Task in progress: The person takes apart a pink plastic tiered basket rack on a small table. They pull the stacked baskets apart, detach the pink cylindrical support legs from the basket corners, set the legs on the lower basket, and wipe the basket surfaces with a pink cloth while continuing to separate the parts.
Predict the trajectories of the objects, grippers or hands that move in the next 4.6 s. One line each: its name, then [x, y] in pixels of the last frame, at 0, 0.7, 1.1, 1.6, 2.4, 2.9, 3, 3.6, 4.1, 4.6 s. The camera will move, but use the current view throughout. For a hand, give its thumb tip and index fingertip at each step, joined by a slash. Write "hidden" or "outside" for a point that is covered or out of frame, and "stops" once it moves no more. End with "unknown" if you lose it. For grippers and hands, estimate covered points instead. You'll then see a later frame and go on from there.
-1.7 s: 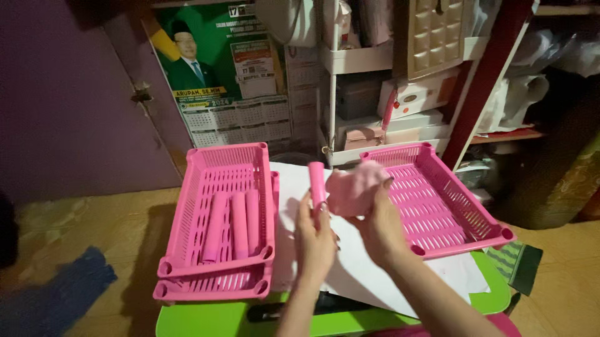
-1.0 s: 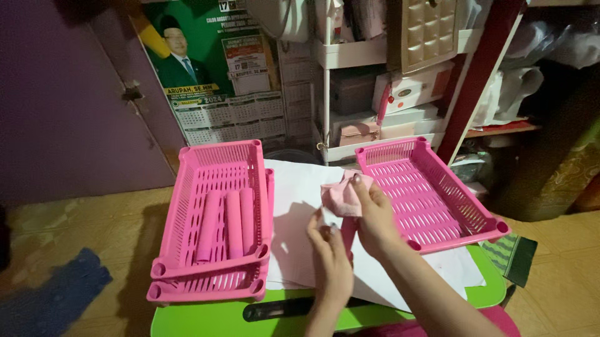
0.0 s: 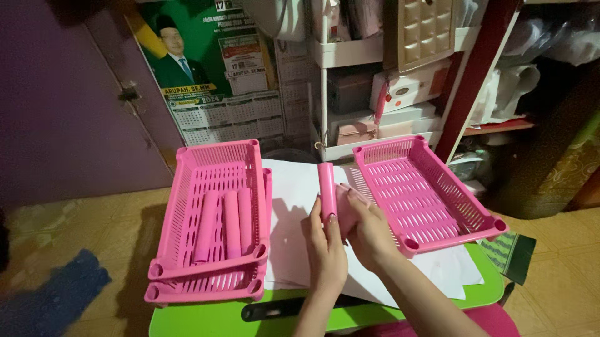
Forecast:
pink cloth: [348, 208] [325, 194] [334, 189] [320, 207] [334, 205] [331, 219] [335, 216] [343, 184] [350, 200] [355, 198]
pink plastic tube leg: [329, 200] [331, 202] [336, 222] [329, 199] [344, 198] [323, 228] [328, 226] [349, 212] [344, 203] [345, 198]
left hand: [331, 217]/[319, 195] [325, 209]/[328, 195] [314, 218]/[338, 213] [315, 215]/[324, 204] [327, 216]/[321, 220] [309, 201]/[329, 211] [316, 208]/[330, 213] [338, 222]/[326, 201] [338, 226]/[332, 200] [335, 230]/[314, 212]
right hand: [355, 199]/[341, 194] [333, 219]/[333, 191] [336, 211]/[329, 189] [336, 244]/[328, 208] [337, 209]/[332, 200] [353, 225]/[328, 208] [361, 225]/[331, 202] [350, 194]/[352, 168] [347, 206]/[339, 201] [350, 195]/[340, 201]

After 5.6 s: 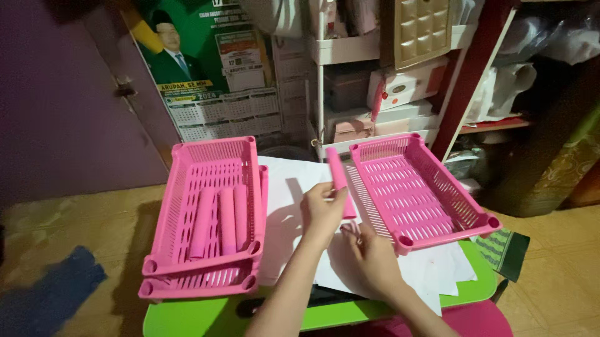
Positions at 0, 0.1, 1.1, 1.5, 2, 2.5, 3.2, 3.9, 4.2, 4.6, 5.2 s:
pink cloth: [352, 229] [352, 232] [344, 240] [352, 230] [350, 234] [349, 223] [300, 198] [321, 174] [315, 202] [325, 183] [319, 220]
pink plastic tube leg: [341, 183] [355, 177] [398, 209] stops
pink plastic tube leg: [241, 216] [241, 216] [241, 216] [241, 216] [241, 216] [239, 184] [308, 208] [338, 228] [310, 207] [341, 235] [313, 208]
left hand: [344, 190]/[337, 186] [358, 186]/[352, 184] [347, 178]/[343, 183] [282, 204]/[281, 200] [243, 220]/[215, 202] [254, 190]/[234, 176] [276, 195]/[309, 173] [314, 197]/[332, 182] [293, 190]/[313, 182] [321, 200]/[334, 184] [294, 193]/[297, 178]
right hand: [351, 237]/[355, 240] [349, 239]/[354, 239] [339, 244]/[348, 255] [359, 242]/[355, 227] [354, 248]/[353, 236] [348, 229]/[341, 217] [305, 218]/[297, 188] [327, 188]/[330, 158] [320, 222]/[322, 192] [341, 188]/[335, 164] [328, 232]/[319, 211]

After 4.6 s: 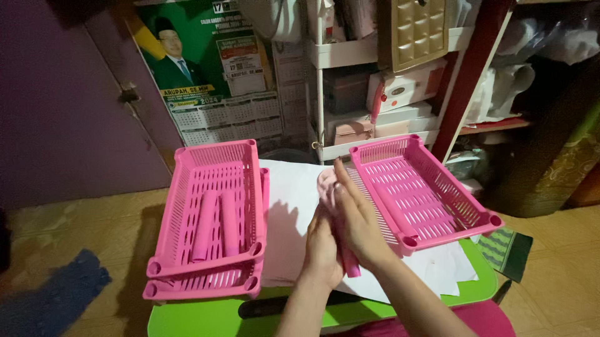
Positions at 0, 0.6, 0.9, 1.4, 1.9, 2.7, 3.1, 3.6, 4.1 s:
pink cloth: [326, 185] [321, 222] [329, 202] [323, 207] [340, 206] [348, 226] [347, 224] [348, 222] [337, 218]
pink plastic tube leg: [342, 237] [314, 210] [330, 223] [317, 209] [326, 201] [399, 203] [411, 205] [426, 207] [426, 207]
left hand: [323, 202]/[336, 186] [295, 195]/[299, 180] [316, 197]/[324, 187] [298, 192]/[306, 185] [324, 196]/[318, 181] [394, 189]/[377, 180] [401, 192]/[379, 191] [291, 187]/[282, 176] [235, 231]/[217, 215]
right hand: [342, 190]/[336, 166] [329, 234]/[321, 213] [339, 205]/[333, 184] [327, 221]/[318, 204] [340, 218]/[334, 210] [342, 238]/[341, 230] [338, 242]/[339, 229] [349, 226]/[345, 223] [340, 224]/[339, 221]

